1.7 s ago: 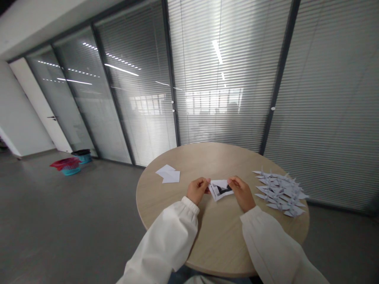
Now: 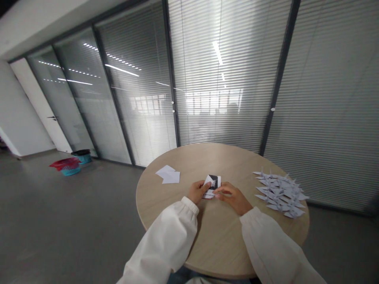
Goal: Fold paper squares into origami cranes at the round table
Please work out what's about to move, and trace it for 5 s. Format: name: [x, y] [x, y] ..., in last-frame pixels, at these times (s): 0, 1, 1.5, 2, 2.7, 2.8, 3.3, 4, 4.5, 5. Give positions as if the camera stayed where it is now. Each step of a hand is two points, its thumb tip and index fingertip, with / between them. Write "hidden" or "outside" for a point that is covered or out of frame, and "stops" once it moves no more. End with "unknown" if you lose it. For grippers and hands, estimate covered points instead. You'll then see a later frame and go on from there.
left hand: [213, 183]/[212, 188] [217, 188]/[220, 193] [219, 192]/[220, 197] [220, 192]/[220, 197] [220, 194]/[219, 196] [220, 194]/[219, 196] [220, 195]/[217, 198] [219, 193]/[216, 196] [216, 188]/[214, 192] [219, 190]/[215, 196]
right hand: [217, 195]/[214, 193] [220, 189]/[223, 190] [220, 189]/[223, 189] [220, 189]/[223, 189] [220, 189]/[225, 186] [220, 189]/[226, 186] [220, 189]/[224, 182] [222, 187]/[222, 190] [219, 189]/[218, 191] [220, 189]/[221, 194]

